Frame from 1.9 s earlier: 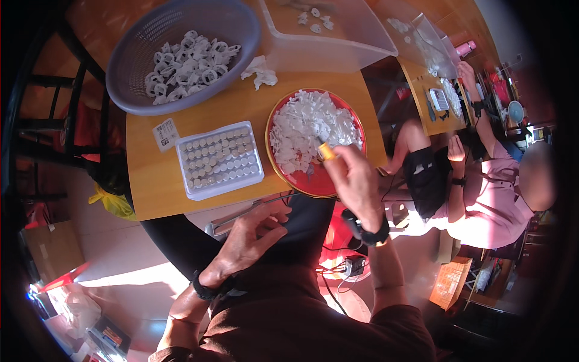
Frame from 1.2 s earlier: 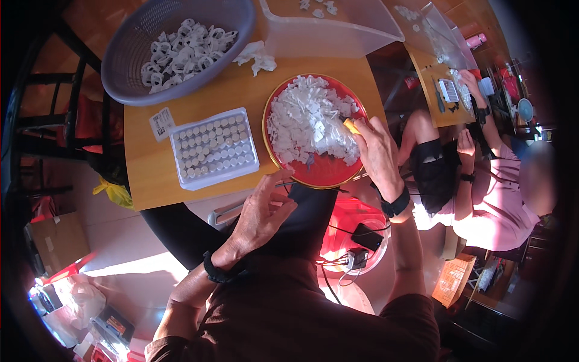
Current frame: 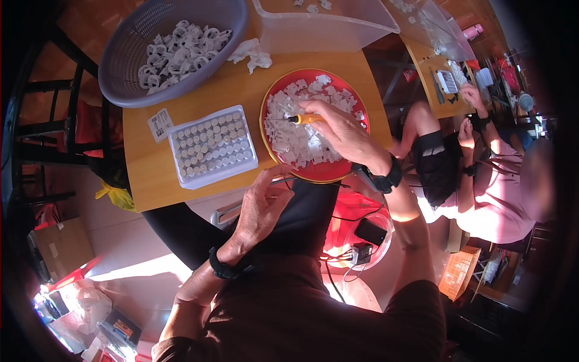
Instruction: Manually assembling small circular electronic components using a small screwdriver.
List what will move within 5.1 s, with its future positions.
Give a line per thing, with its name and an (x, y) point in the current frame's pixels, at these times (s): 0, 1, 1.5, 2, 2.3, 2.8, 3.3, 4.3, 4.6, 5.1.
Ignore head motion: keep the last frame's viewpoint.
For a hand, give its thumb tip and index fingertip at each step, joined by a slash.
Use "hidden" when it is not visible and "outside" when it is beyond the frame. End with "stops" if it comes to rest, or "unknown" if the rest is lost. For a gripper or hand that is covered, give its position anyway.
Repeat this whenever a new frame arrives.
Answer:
small yellow-handled screwdriver: (303, 119) (374, 112) (355, 117) (359, 121) stops
round white LED housing: hidden hidden hidden hidden hidden hidden hidden hidden (143, 41) (156, 224)
left hand: (290, 196)/(289, 170) (288, 194)/(288, 170) (292, 202)/(292, 168) (215, 225)/(212, 200) (204, 199)/(167, 156) (212, 184)/(181, 148) (98, 119)/(104, 101) (172, 54)/(167, 52) (138, 49)/(136, 52) (162, 227)/(168, 218)
right hand: (317, 122)/(311, 108) (382, 118)/(383, 108) (364, 124)/(364, 111) (316, 156)/(316, 139) (253, 169)/(252, 134) (254, 163)/(251, 127) (254, 209)/(253, 203) (245, 229)/(247, 225) (245, 223)/(246, 220) (211, 159)/(211, 151)

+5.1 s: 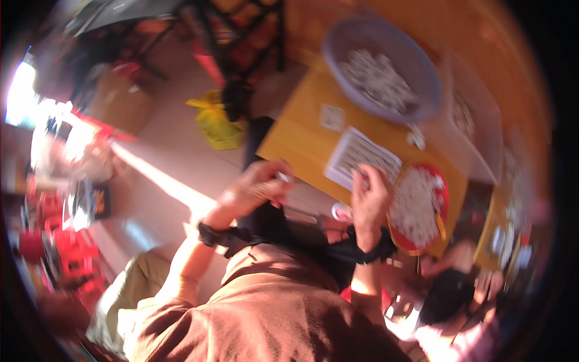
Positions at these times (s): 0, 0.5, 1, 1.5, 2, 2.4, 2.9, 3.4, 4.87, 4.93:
round white LED housing: (283, 176) (304, 206) (318, 208) (319, 215) (333, 209) (340, 209) (335, 193) (348, 203) (346, 209) (346, 209)
silver button battery: hidden hidden hidden hidden (362, 211) (352, 211) (341, 220) (354, 207) (350, 210) (349, 210)
left hand: (292, 183)/(294, 180) (317, 213)/(317, 211) (329, 215)/(329, 215) (327, 206)/(329, 222) (331, 195)/(351, 200) (337, 191)/(354, 204) (328, 183)/(343, 184) (340, 211)/(348, 189) (337, 201)/(348, 199) (337, 201)/(348, 200)
right hand: (359, 174)/(363, 170) (359, 172)/(362, 169) (357, 176)/(362, 172) (363, 181)/(370, 177) (367, 210)/(376, 205) (353, 212)/(362, 209) (344, 219)/(357, 213) (354, 209)/(368, 203) (348, 215)/(356, 210) (348, 215)/(356, 211)

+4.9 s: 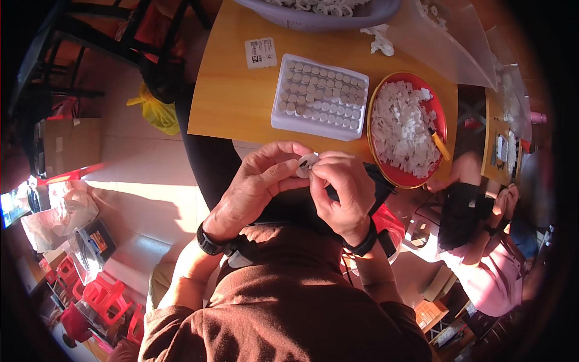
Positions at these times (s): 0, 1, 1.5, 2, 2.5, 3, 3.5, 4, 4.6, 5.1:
round white LED housing: (308, 165) (283, 148) (279, 143) (285, 148) (287, 146) (286, 149) (285, 154) (290, 159) (291, 156) (298, 156)
silver button battery: (311, 165) (285, 148) (283, 143) hidden hidden hidden hidden hidden hidden hidden
silver button battery: hidden (308, 112) (296, 113) (291, 144) (290, 148) (289, 151) (290, 155) (293, 160) (295, 157) (301, 157)
left hand: (292, 159)/(307, 151) (266, 144)/(279, 136) (261, 137)/(275, 129) (267, 145)/(278, 133) (277, 151)/(281, 138) (280, 155)/(281, 143) (279, 160)/(279, 145) (284, 166)/(287, 150) (282, 161)/(286, 149) (285, 157)/(293, 146)
right hand: (315, 170)/(319, 165) (313, 120)/(316, 111) (301, 116)/(309, 113) (297, 149)/(301, 141) (298, 155)/(299, 148) (300, 157)/(296, 146) (297, 162)/(297, 153) (300, 167)/(301, 159) (302, 161)/(302, 155) (311, 158)/(317, 152)

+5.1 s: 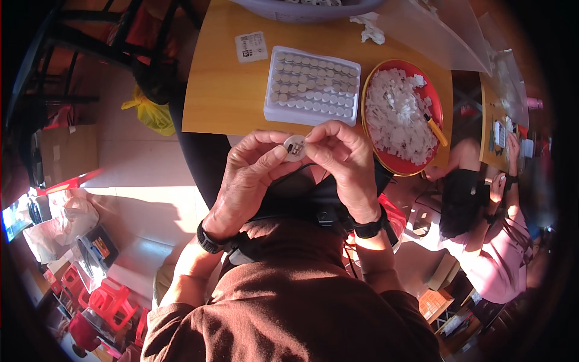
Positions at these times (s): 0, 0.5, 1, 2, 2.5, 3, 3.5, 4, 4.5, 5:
round white LED housing: (294, 148) (304, 151) (331, 167) (345, 171) (341, 164) (336, 162) (333, 161) (327, 163) stops
silver button battery: (297, 148) (306, 151) (332, 169) (347, 171) hidden hidden hidden hidden hidden hidden
small white plastic battery cover: hidden hidden (408, 135) (390, 148) (344, 165) (337, 163) (336, 163) (330, 164) stops
left hand: (281, 149)/(288, 138) (294, 155)/(296, 145) (323, 171)/(322, 159) (336, 165)/(343, 160) (327, 161)/(341, 150) (330, 165)/(340, 151) (328, 160)/(332, 154) (329, 160)/(327, 157) (326, 162)/(321, 158) (322, 162)/(319, 158)
right hand: (306, 149)/(313, 143) (309, 151)/(320, 143) (406, 141)/(411, 133) (395, 152)/(396, 143) (351, 167)/(351, 157) (347, 167)/(346, 160) (342, 169)/(353, 154) (332, 165)/(335, 161) (331, 168)/(331, 161) (325, 164)/(328, 161)

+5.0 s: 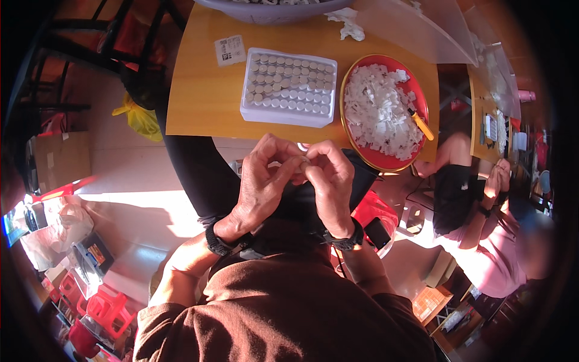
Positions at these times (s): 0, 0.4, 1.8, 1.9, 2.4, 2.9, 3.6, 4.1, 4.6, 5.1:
round white LED housing: (302, 162) (306, 158) (293, 169) (293, 164) (288, 156) (275, 159) (446, 19) hidden hidden hidden
small white plastic battery cover: (304, 162) (308, 159) (295, 171) (295, 166) (290, 158) (276, 160) (448, 21) hidden hidden hidden
left hand: (299, 160)/(297, 156) (296, 167)/(300, 145) (277, 174)/(290, 152) (279, 170)/(287, 150) (281, 162)/(285, 147) (267, 160)/(272, 150) (253, 172)/(264, 140) (106, 339)/(115, 276) unknown
right hand: (304, 163)/(306, 160) (311, 155)/(315, 149) (297, 166)/(295, 159) (298, 164)/(297, 157) (296, 165)/(297, 152) (283, 166)/(285, 158) (448, 24)/(449, 17) unknown

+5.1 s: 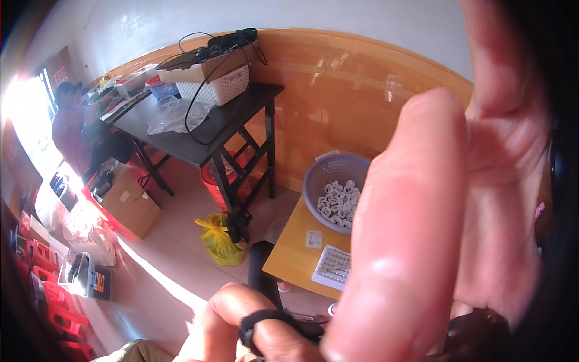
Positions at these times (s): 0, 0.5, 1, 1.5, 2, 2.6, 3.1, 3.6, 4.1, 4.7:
left hand: (198, 355)/(241, 360) (235, 338)/(273, 334) (221, 333)/(258, 325) (216, 343)/(249, 330) (226, 324)/(255, 311) outside/(181, 346) outside/(191, 359) (260, 320)/(273, 308) (285, 274)/(293, 268) (271, 289)/(280, 280)
right hand: (431, 271)/outside (459, 266)/outside (443, 278)/outside (458, 299)/outside unknown

